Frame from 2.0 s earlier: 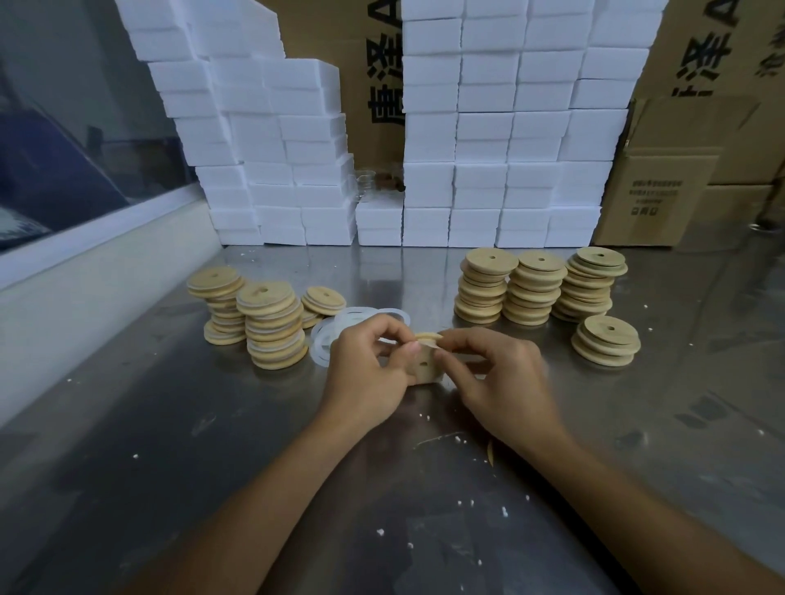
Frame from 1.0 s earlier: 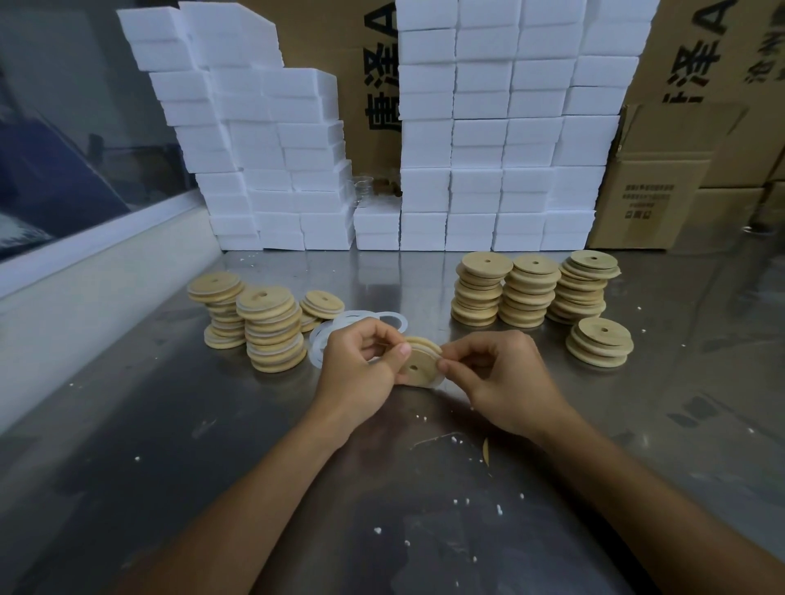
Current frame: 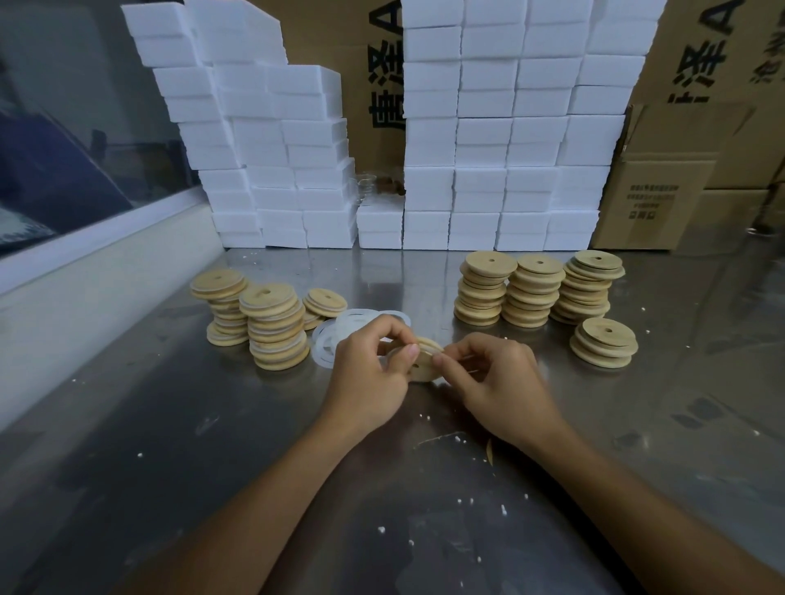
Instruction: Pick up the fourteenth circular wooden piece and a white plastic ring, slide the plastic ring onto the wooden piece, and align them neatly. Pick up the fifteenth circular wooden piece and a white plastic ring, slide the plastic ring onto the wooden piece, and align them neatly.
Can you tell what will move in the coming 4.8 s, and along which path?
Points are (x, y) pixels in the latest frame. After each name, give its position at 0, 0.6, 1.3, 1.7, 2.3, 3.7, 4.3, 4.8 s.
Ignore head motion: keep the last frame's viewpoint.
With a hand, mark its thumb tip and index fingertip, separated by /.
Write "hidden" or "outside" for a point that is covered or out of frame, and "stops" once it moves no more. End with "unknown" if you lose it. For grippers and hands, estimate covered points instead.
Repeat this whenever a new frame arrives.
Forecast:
round wooden lid with hole: (422, 361) (425, 364) (426, 349) (426, 335) (393, 312) (303, 294) stops
white plastic ring: (423, 356) (426, 359) (426, 347) (426, 335) (394, 312) hidden hidden hidden
round wooden lid with hole: (608, 335) (608, 335) (608, 335) (608, 335) (608, 335) (608, 335) (608, 335) (587, 332)
left hand: (414, 343)/(417, 345) (410, 343)/(411, 348) (398, 337)/(400, 345) (400, 335)/(396, 347) (358, 316)/(371, 328) (378, 344)/(374, 337) (362, 348)/(363, 341) (359, 348)/(355, 346)
right hand: (436, 356)/(439, 362) (443, 357)/(448, 363) (441, 356)/(451, 348) (433, 362)/(446, 317) (387, 311)/(401, 311) (401, 289)/(397, 295) (535, 308)/(537, 301) (570, 341)/(595, 322)

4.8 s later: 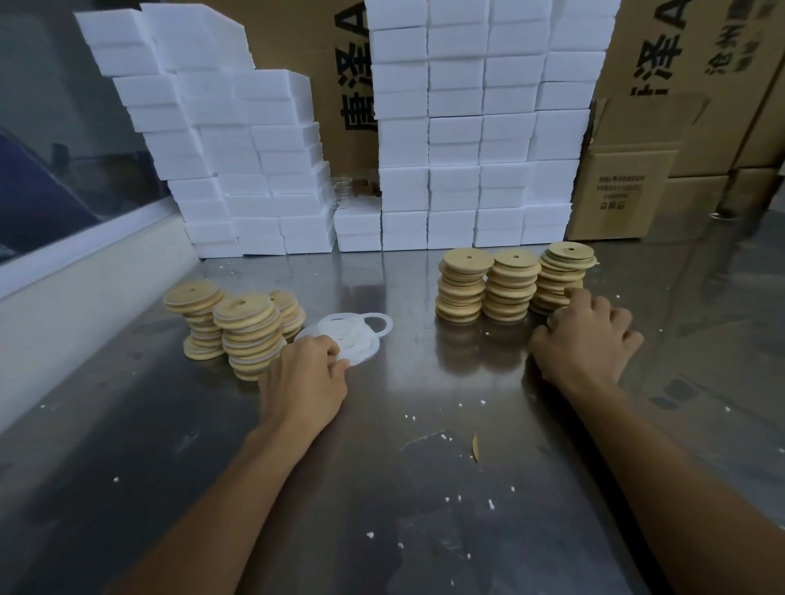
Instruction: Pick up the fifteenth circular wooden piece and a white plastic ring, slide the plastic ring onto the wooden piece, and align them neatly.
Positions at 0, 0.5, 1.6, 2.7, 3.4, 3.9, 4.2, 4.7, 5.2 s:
round wooden lid with hole: (564, 323) (544, 319) (416, 348) (404, 352) (402, 354) (402, 349) (395, 351) stops
left hand: (341, 353)/(337, 351) (331, 341)/(337, 316) (381, 338)/(387, 336) (387, 343)/(387, 339) (381, 351)/(381, 351) (385, 364)/(377, 355) (388, 348)/(386, 347) (375, 348)/(371, 347) (375, 350)/(375, 348)
right hand: (549, 332)/(572, 312) (517, 321)/(560, 306) (409, 333)/(410, 337) (415, 335)/(411, 332) (423, 343)/(424, 346) (425, 343)/(426, 345) (416, 345)/(412, 338) (420, 349)/(420, 350) (418, 350)/(421, 353)

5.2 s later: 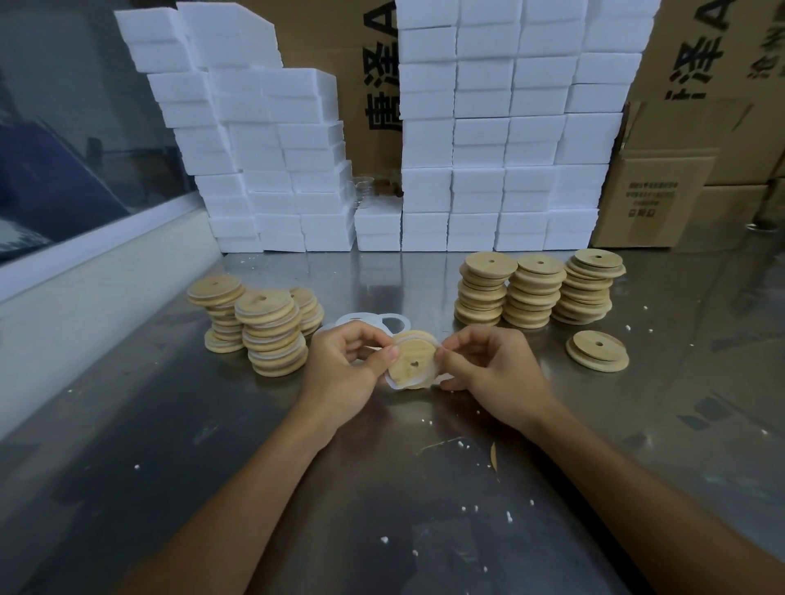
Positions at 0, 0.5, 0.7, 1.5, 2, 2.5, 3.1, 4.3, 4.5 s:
round wooden lid with hole: (413, 359) (417, 350) (419, 353) (421, 358) (420, 357) (412, 361) (426, 332) (418, 341) (422, 343)
white plastic ring: (413, 364) (416, 356) (418, 359) (426, 363) (422, 357) (414, 361) (426, 330) (418, 339) (421, 342)
left hand: (393, 352)/(394, 350) (405, 345)/(401, 348) (407, 346)/(401, 348) (407, 357)/(406, 355) (406, 349)/(404, 348) (397, 347)/(398, 350) (409, 329)/(405, 330) (398, 327)/(395, 329) (398, 331)/(396, 337)
right hand: (437, 353)/(439, 357) (431, 341)/(433, 333) (436, 340)/(438, 334) (444, 344)/(440, 345) (439, 349)/(437, 347) (436, 350)/(434, 350) (447, 319)/(445, 315) (430, 336)/(434, 320) (436, 332)/(444, 326)

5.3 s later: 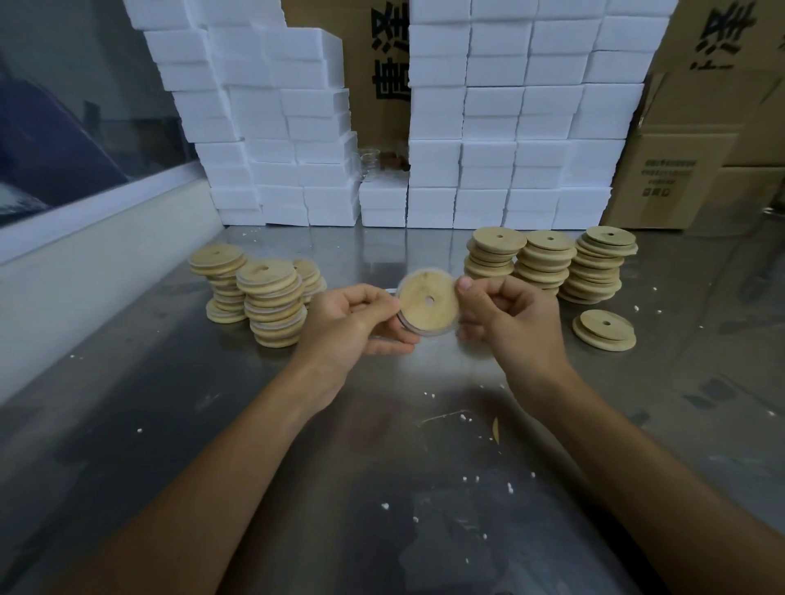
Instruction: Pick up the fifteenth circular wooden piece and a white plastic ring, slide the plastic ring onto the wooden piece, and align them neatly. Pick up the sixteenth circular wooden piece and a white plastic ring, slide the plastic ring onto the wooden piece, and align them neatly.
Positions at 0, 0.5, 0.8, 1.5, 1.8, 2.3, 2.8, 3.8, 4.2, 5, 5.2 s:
round wooden lid with hole: (428, 302) (260, 230) (258, 255) (258, 263) stops
white plastic ring: (428, 302) (260, 231) (258, 256) (258, 265) stops
round wooden lid with hole: (605, 329) (605, 329) (601, 332) (490, 318) (468, 325) (461, 299) (460, 299) (420, 322) (425, 325) (414, 332) (413, 334)
white plastic ring: hidden (337, 332) (337, 332) (340, 327) (341, 325) (381, 309) (397, 293) (417, 317) (422, 326) (410, 338) (409, 339)
left hand: (393, 302)/(400, 313) (264, 251)/(270, 252) (258, 271)/(264, 269) (349, 327)/(344, 330) (338, 332)/(348, 318) (389, 303)/(397, 297) (383, 291)/(388, 279) (401, 300)/(400, 301) (410, 304)/(410, 306) (393, 321)/(396, 313) (390, 325)/(394, 316)
right hand: (462, 283)/(459, 296) (532, 273)/(531, 286) (552, 329)/(582, 318) (467, 320)/(490, 298) (443, 323)/(458, 307) (460, 300)/(475, 287) (476, 296)/(473, 286) (438, 306)/(437, 299) (442, 307)/(442, 310) (433, 324)/(435, 327) (434, 327)/(436, 328)

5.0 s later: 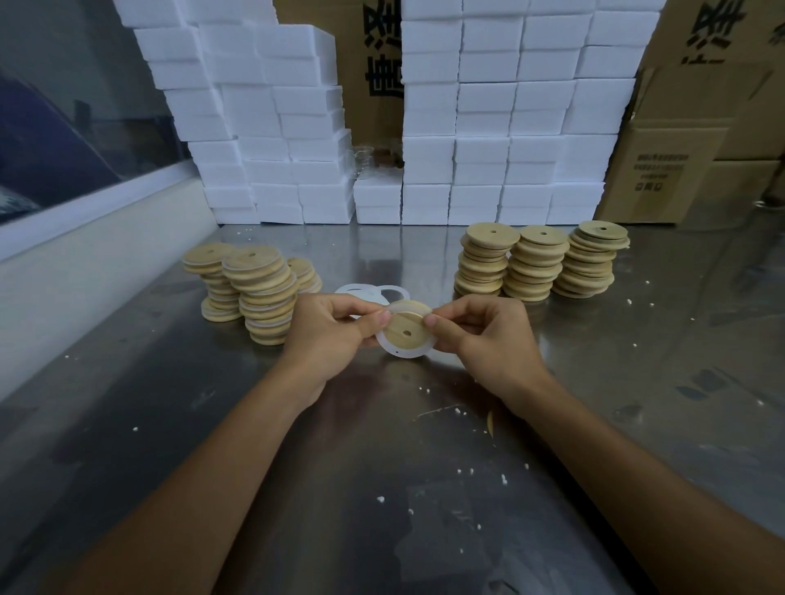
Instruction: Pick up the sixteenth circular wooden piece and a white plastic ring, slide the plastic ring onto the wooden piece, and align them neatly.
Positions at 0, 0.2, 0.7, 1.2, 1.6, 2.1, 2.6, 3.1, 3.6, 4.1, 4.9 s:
round wooden lid with hole: (407, 326) (406, 329) (405, 323) (405, 326) (407, 328) (408, 328) (414, 328) (411, 329) (411, 331) (418, 317) (418, 301)
white plastic ring: (405, 334) (404, 335) (405, 331) (402, 332) (405, 331) (406, 333) (412, 336) (410, 334) (411, 335) (417, 319) (417, 301)
left hand: (387, 317)/(390, 309) (384, 321)/(388, 312) (384, 328)/(380, 325) (390, 319)/(383, 316) (385, 326)/(378, 326) (393, 321)/(387, 320) (396, 324)/(389, 322) (403, 312)/(401, 311) (401, 315)/(402, 313) (404, 304)/(401, 306) (395, 286)/(392, 295)
right hand: (427, 319)/(429, 322) (428, 322)/(430, 323) (429, 329)/(432, 325) (429, 322)/(424, 318) (426, 320)/(430, 320) (423, 319)/(427, 319) (429, 319)/(435, 319) (425, 320)/(430, 319) (432, 320)/(433, 321) (440, 303)/(438, 304) (443, 293)/(441, 298)

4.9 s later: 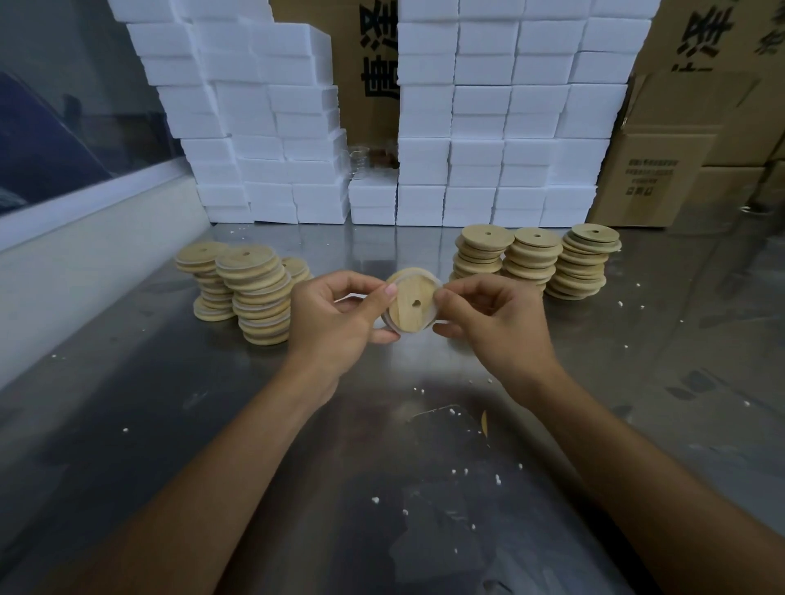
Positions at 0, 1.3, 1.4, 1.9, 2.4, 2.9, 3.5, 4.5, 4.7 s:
round wooden lid with hole: (413, 302) (411, 305) (407, 311) (408, 314) (391, 299) (394, 299) (408, 300) (410, 315) (417, 317)
white plastic ring: (412, 302) (412, 304) (409, 309) (409, 313) (393, 298) (395, 299) (408, 300) (409, 316) (416, 318)
left hand: (391, 287)/(388, 295) (392, 299)/(388, 294) (398, 296)/(391, 295) (392, 296)/(387, 296) (372, 286)/(367, 287) (373, 289)/(367, 287) (377, 290)/(379, 290) (373, 300)/(382, 308) (378, 303)/(388, 307)
right hand: (438, 294)/(437, 298) (440, 301)/(439, 309) (437, 305)/(436, 312) (440, 315)/(444, 322) (426, 301)/(425, 309) (428, 298)/(425, 308) (425, 292)/(431, 287) (422, 305)/(421, 294) (427, 304)/(425, 292)

